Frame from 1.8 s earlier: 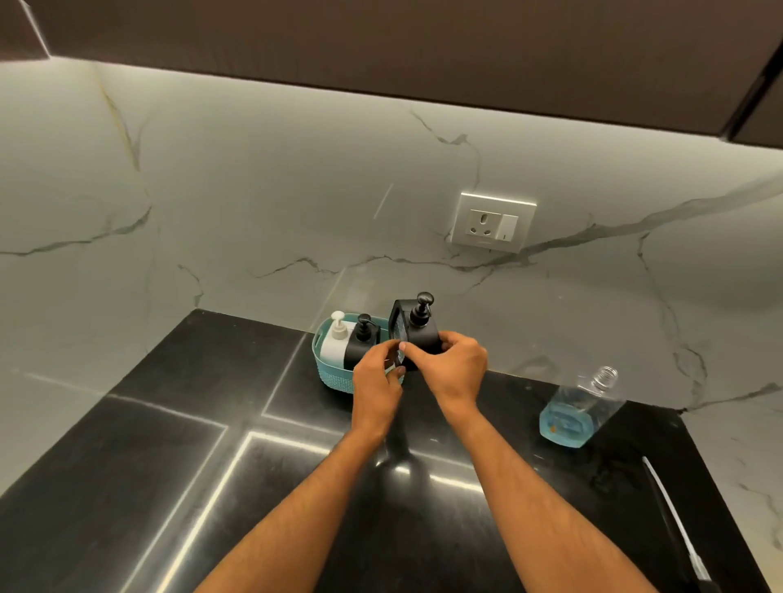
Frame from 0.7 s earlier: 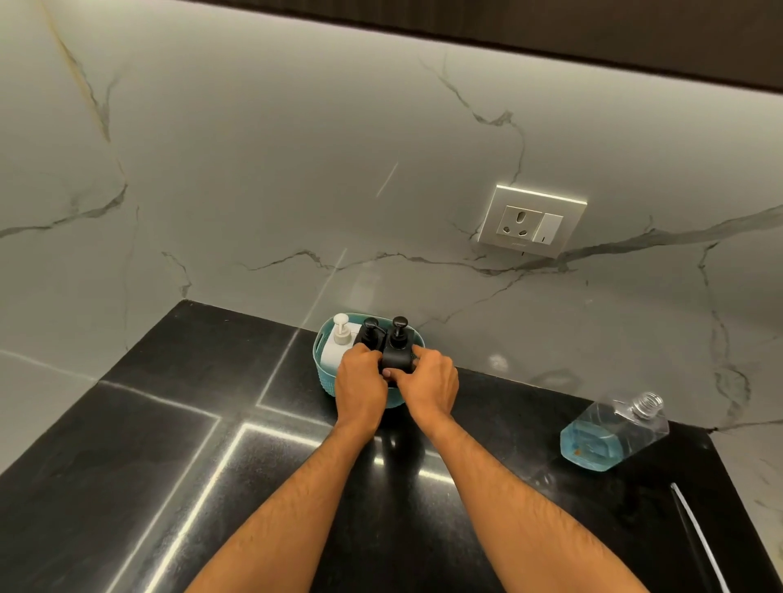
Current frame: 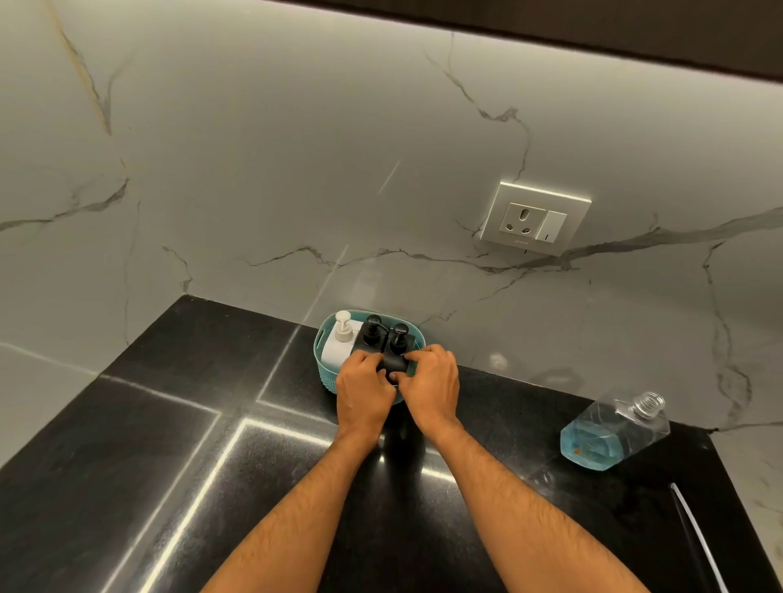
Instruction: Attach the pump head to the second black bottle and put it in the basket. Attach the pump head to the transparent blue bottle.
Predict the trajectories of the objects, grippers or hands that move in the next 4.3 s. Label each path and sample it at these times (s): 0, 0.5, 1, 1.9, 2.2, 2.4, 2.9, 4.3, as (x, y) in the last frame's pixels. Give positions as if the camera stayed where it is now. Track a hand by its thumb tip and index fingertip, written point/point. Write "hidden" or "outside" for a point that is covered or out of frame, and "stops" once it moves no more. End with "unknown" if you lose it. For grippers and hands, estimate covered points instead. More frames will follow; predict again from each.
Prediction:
transparent blue bottle: (613, 433) (613, 433) (613, 433) (613, 433) (613, 433) (613, 433) (613, 433) (578, 491)
left hand: (380, 375)/(384, 365) (335, 368)/(313, 350) (333, 362)/(320, 341) (353, 378)/(328, 354) (424, 399)/(399, 367) (492, 414)/(468, 376) (600, 441)/(573, 396) (586, 508)/(580, 457)
right hand: (393, 373)/(406, 354) (392, 374)/(406, 347) (394, 371)/(407, 349) (420, 378)/(442, 368) (479, 412)/(503, 395) (543, 431)/(566, 417) (635, 460)/(677, 442) (583, 508)/(616, 465)

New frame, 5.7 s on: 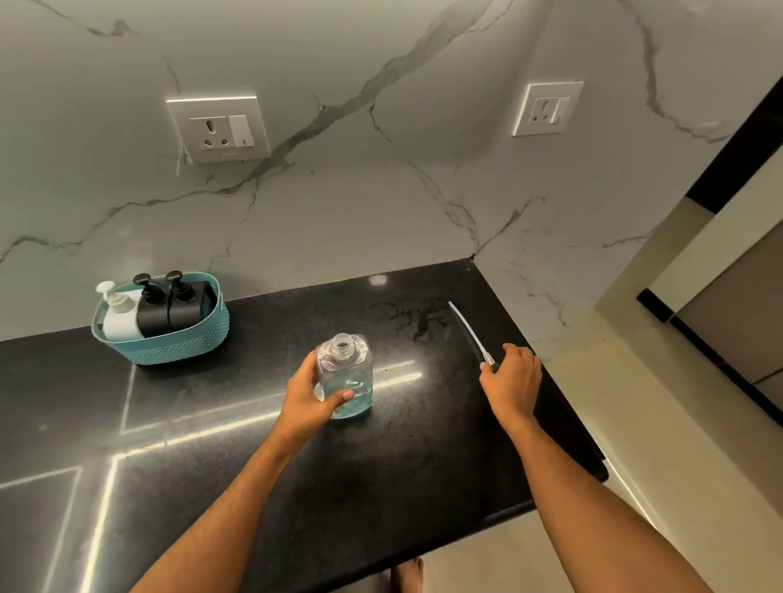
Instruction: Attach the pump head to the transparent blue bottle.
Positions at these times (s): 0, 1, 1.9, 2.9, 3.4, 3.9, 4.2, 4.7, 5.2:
black pump head with tube: (489, 361) (421, 264) (380, 250) (346, 336) stops
right hand: (484, 367)/(506, 350) (418, 269)/(433, 251) (371, 259)/(387, 214) (327, 353)/(346, 332) (332, 361)/(345, 324) (335, 351)/(341, 324) (340, 352)/(341, 325) (328, 359)/(342, 322) (336, 355)/(341, 315)

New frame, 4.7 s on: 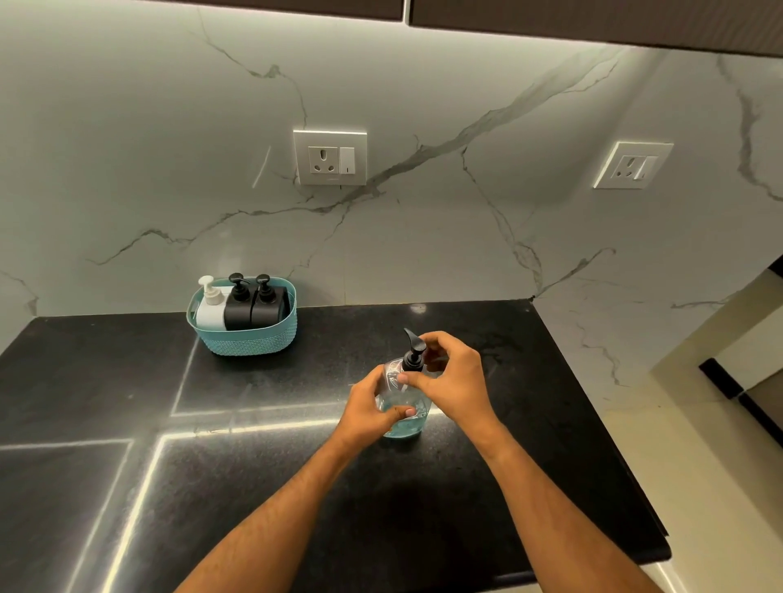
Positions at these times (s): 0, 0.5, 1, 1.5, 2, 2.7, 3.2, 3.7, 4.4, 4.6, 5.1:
transparent blue bottle: (404, 400) (404, 400) (405, 400) (404, 400) (404, 400) (404, 400) (405, 399) (405, 400) (403, 399) (408, 395) (429, 371)
black pump head with tube: (414, 356) (414, 354) (413, 356) (412, 357) (412, 356) (413, 355) (413, 357) (414, 356) (415, 351) (419, 350) (441, 327)
left hand: (417, 406)/(405, 367) (419, 405)/(406, 365) (415, 406)/(403, 369) (416, 406)/(404, 368) (417, 407)/(405, 367) (417, 408)/(406, 366) (417, 409)/(404, 367) (417, 408)/(406, 367) (422, 405)/(408, 366) (425, 401)/(412, 362) (443, 376)/(429, 339)
right hand: (398, 377)/(415, 343) (405, 374)/(415, 337) (395, 374)/(415, 350) (394, 377)/(412, 349) (398, 375)/(410, 341) (398, 373)/(404, 350) (408, 359)/(408, 343) (404, 352)/(411, 342) (404, 354)/(422, 331) (411, 349)/(426, 330) (436, 340)/(462, 304)

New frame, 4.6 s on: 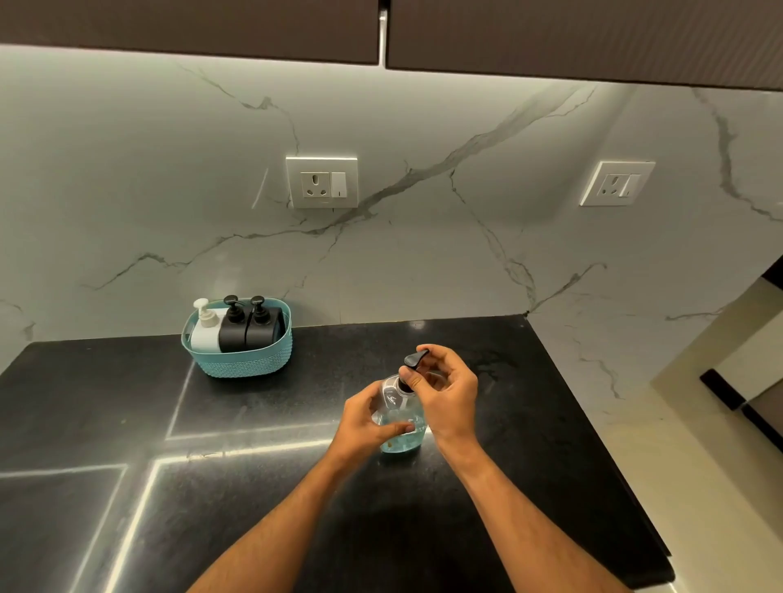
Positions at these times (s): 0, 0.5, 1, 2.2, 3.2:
transparent blue bottle: (401, 416) (422, 391) (441, 331) (443, 305) (444, 305)
black pump head with tube: (411, 370) (433, 347) (445, 289) (445, 271) (446, 270)
left hand: (419, 422)/(405, 382) (437, 395)/(422, 358) (452, 334)/(438, 304) (444, 310)/(432, 289) (445, 307)/(432, 288)
right hand: (404, 369)/(418, 350) (428, 360)/(453, 323) (452, 334)/(457, 303) (453, 306)/(458, 283) (456, 306)/(460, 283)

